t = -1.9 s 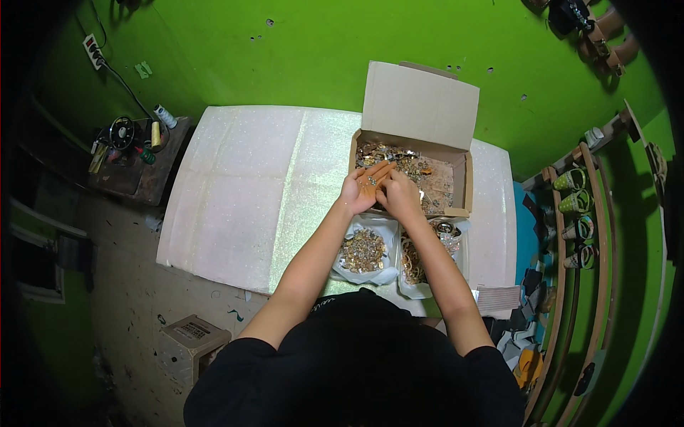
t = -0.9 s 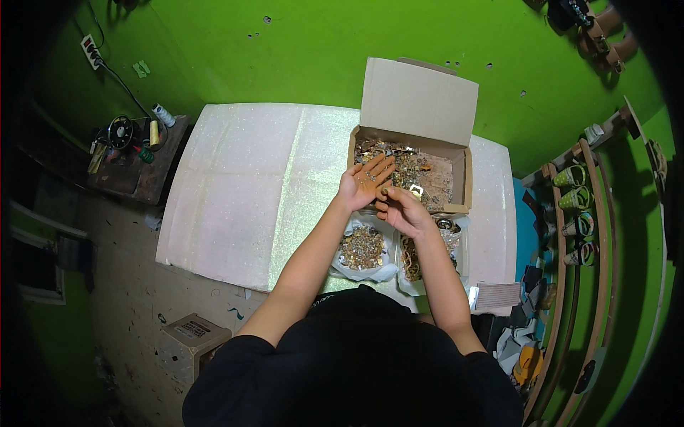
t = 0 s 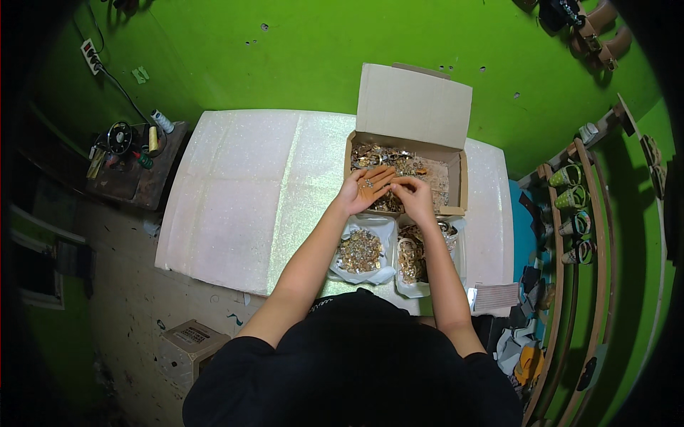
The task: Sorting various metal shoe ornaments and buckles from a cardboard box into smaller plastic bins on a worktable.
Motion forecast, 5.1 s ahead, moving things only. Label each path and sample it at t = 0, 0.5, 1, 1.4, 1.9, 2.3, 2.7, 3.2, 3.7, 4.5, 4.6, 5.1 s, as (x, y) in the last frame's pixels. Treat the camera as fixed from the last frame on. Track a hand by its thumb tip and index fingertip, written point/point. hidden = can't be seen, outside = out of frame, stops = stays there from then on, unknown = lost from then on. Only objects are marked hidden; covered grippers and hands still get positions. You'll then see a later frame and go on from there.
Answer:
right hand: (394, 187)/(394, 184) (386, 172)/(385, 166) (384, 171)/(387, 166) (383, 171)/(386, 169) (383, 173)/(387, 170) (386, 179)/(390, 177) (381, 197)/(380, 191) (374, 184)/(375, 178) (378, 178)/(378, 173) (379, 228)/(377, 226) (379, 231)/(378, 231) (382, 193)/(381, 186)

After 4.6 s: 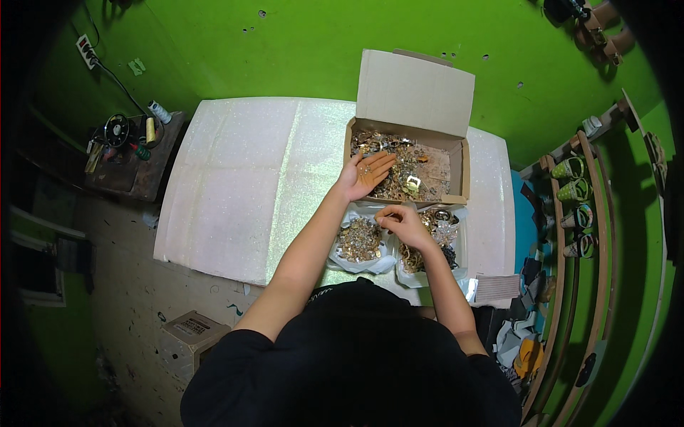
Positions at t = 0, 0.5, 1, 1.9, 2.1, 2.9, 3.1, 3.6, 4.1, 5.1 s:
right hand: (380, 220)/(379, 219) (384, 181)/(383, 173) (378, 174)/(377, 167) (380, 168)/(383, 162) (382, 177)/(385, 171) (379, 174)/(379, 168) (379, 175)/(380, 171) (379, 173)/(381, 166) (373, 177)/(375, 170) (370, 168)/(372, 162)

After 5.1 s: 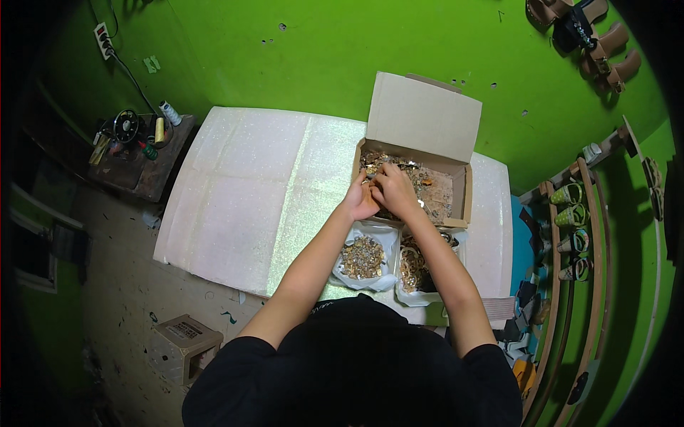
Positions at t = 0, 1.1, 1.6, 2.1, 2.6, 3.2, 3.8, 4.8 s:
left hand: (364, 169)/(386, 174) (364, 169)/(388, 176) (361, 167)/(389, 169) (382, 184)/(389, 170) (388, 174)/(396, 172) stops
right hand: (377, 188)/(379, 183) (375, 192)/(378, 185) (378, 245)/(381, 241) (414, 208)/(416, 200) (418, 202)/(424, 202) (414, 196)/(422, 203) (404, 193)/(419, 203) (396, 196)/(405, 197)

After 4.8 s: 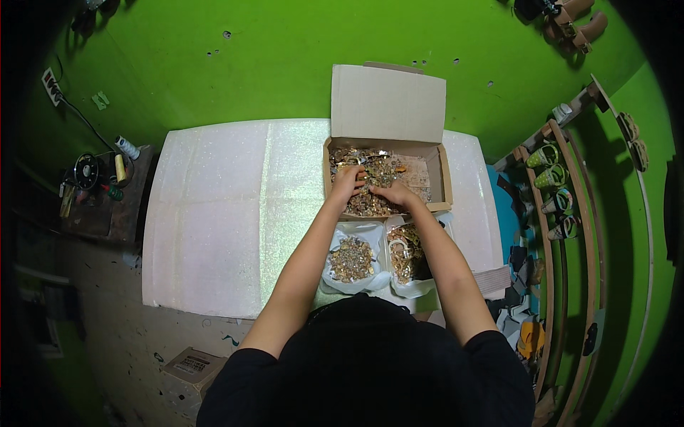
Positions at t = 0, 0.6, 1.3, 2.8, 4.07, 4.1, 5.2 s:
handful of mixed gold ornaments: hidden (385, 182) (359, 180) (351, 183) (363, 188) (363, 188) (356, 184)
left hand: (358, 167)/(365, 169) (361, 166)/(370, 171) (347, 170)/(358, 170) (342, 173)/(354, 172) (357, 177)/(368, 178) (357, 177)/(368, 178) (346, 173)/(360, 171)
right hand: (371, 189)/(381, 188) (382, 172)/(380, 174) (371, 157)/(359, 164) (385, 190)/(389, 189) (372, 172)/(367, 175) (372, 172)/(367, 175) (408, 200)/(412, 196)

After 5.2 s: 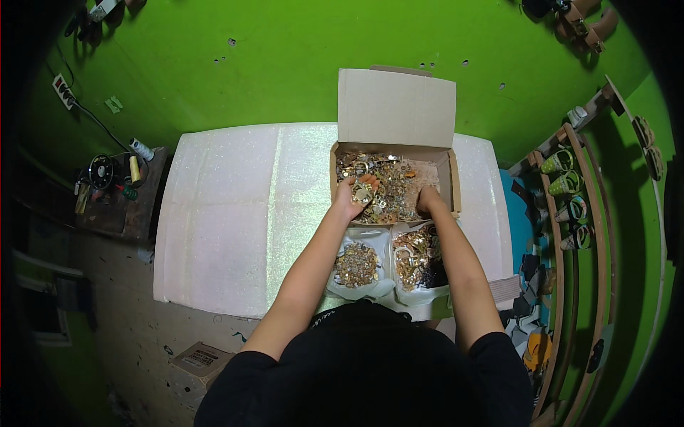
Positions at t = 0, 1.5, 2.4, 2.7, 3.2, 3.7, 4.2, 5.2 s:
right hand: (419, 206)/(423, 201) (385, 180)/(394, 168) (377, 178)/(373, 175) (385, 175)/(382, 170) (376, 182)/(374, 172) (382, 172)/(382, 165) (372, 188)/(373, 179) (385, 184)/(382, 177)

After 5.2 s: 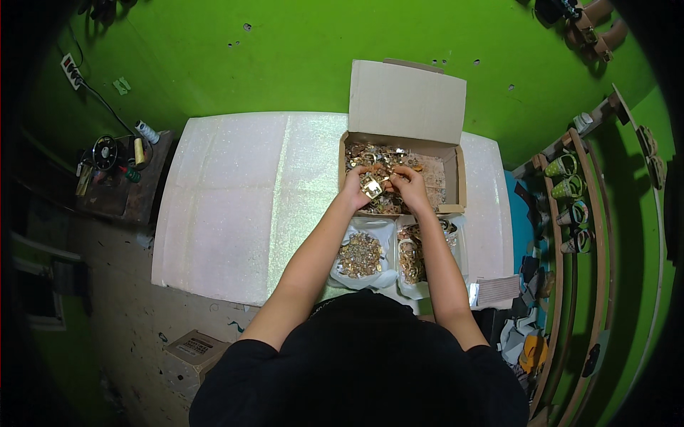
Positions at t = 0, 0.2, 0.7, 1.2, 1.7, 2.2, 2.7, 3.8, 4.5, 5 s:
right hand: (392, 175)/(390, 169) (395, 176)/(394, 181) (408, 174)/(405, 180) (417, 178)/(411, 170) (406, 187)/(409, 175) (388, 224)/(378, 227) (429, 232)/(430, 225) (390, 170)/(393, 166) (384, 168)/(384, 166) (388, 169)/(385, 164)

